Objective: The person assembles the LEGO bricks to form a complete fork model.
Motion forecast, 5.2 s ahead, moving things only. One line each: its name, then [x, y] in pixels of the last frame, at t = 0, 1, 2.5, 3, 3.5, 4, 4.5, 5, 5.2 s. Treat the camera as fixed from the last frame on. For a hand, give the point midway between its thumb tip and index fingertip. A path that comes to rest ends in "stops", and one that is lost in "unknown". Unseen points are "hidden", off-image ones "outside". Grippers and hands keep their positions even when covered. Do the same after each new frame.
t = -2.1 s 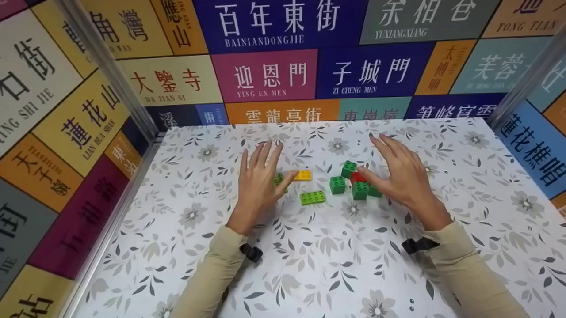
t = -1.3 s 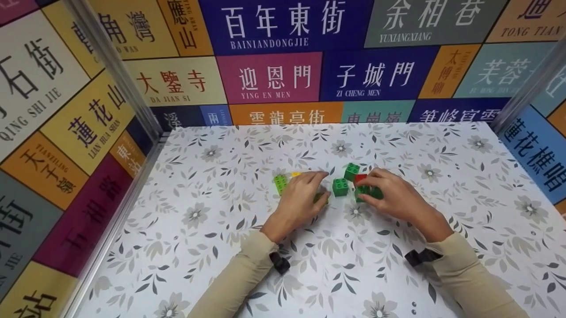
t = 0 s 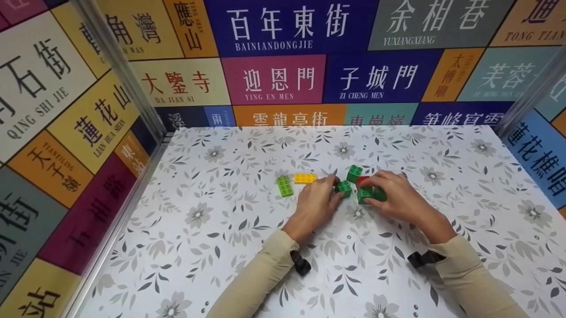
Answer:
dark green square brick: [344, 189] [343, 205] stops
dark green square brick: [364, 195] [359, 195] [347, 196] stops
left hand: [347, 183] [346, 197] stops
right hand: [367, 190] [364, 187] [352, 192] stops

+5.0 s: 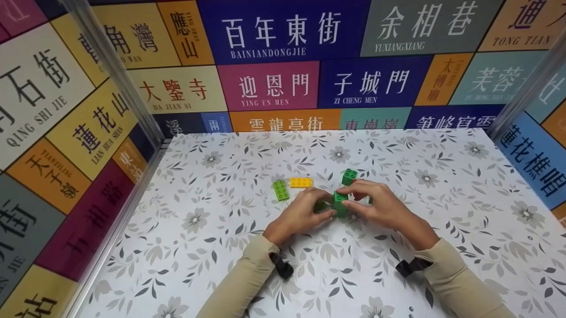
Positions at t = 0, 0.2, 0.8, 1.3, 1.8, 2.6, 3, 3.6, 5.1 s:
dark green square brick: [341, 211] [341, 211] [340, 212] [340, 211] [337, 207] [325, 179] stops
dark green square brick: [341, 200] [341, 200] [340, 200] [340, 199] [338, 195] [327, 168] stops
lime green flat brick: [281, 190] [281, 190] [281, 190] [281, 190] [281, 190] [281, 190] [281, 191] [282, 191] [309, 213]
lime green flat brick: [315, 204] [315, 204] [315, 204] [315, 204] [315, 204] [315, 204] [315, 204] [315, 204] [336, 215]
left hand: [341, 202] [341, 202] [341, 202] [340, 202] [335, 195] [286, 179] [284, 180] [285, 183] [306, 211]
right hand: [346, 195] [346, 195] [346, 195] [346, 194] [344, 192] [332, 163] [332, 161] [326, 185] [342, 213]

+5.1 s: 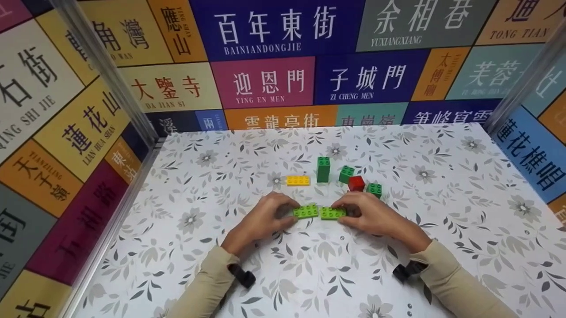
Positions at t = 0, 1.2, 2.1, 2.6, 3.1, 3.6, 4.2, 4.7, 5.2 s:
dark green square brick: [374, 190] [374, 190] [374, 190] [372, 193] [363, 192] [353, 197] [344, 207] stops
right hand: [340, 210] [347, 199] [378, 181] [376, 186] [366, 187] [358, 191] [348, 203] stops

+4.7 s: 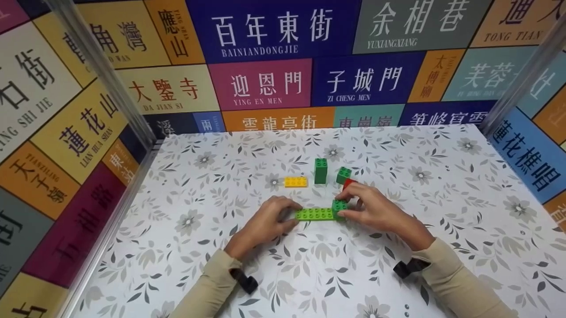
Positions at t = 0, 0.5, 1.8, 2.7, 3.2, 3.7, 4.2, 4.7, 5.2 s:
right hand: [343, 204] [343, 204] [342, 205] [352, 186] [362, 180] [360, 184] [359, 183] [357, 180] [350, 181]

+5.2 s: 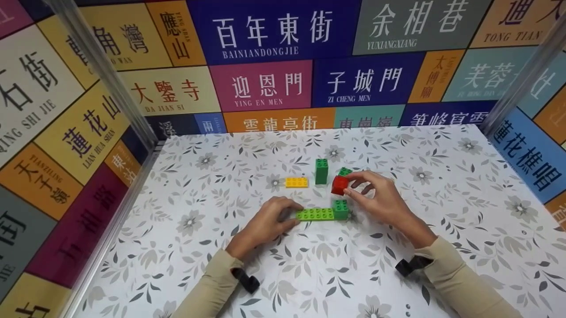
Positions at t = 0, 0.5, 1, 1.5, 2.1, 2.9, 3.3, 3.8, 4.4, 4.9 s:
red square brick: [340, 185] [331, 193] [325, 203] [323, 207] stops
right hand: [350, 181] [342, 188] [334, 198] [333, 202] stops

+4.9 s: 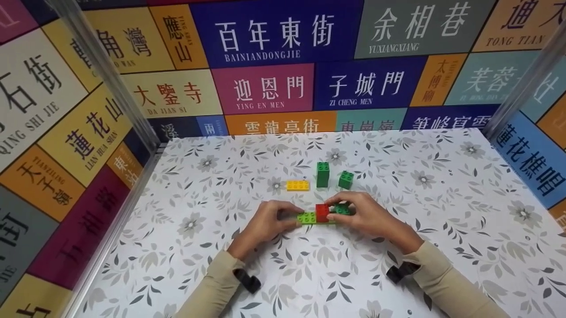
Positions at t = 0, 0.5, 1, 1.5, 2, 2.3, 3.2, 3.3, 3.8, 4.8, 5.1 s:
dark green square brick: [346, 179] [346, 179] [346, 179] [345, 179] [345, 178] [344, 173] [325, 180] [322, 183] [312, 193] [305, 211] [305, 211]
right hand: [332, 208] [341, 188] [354, 173] [353, 172] [352, 171] [351, 167] [332, 172] [329, 175] [320, 186] [311, 202] [312, 204]

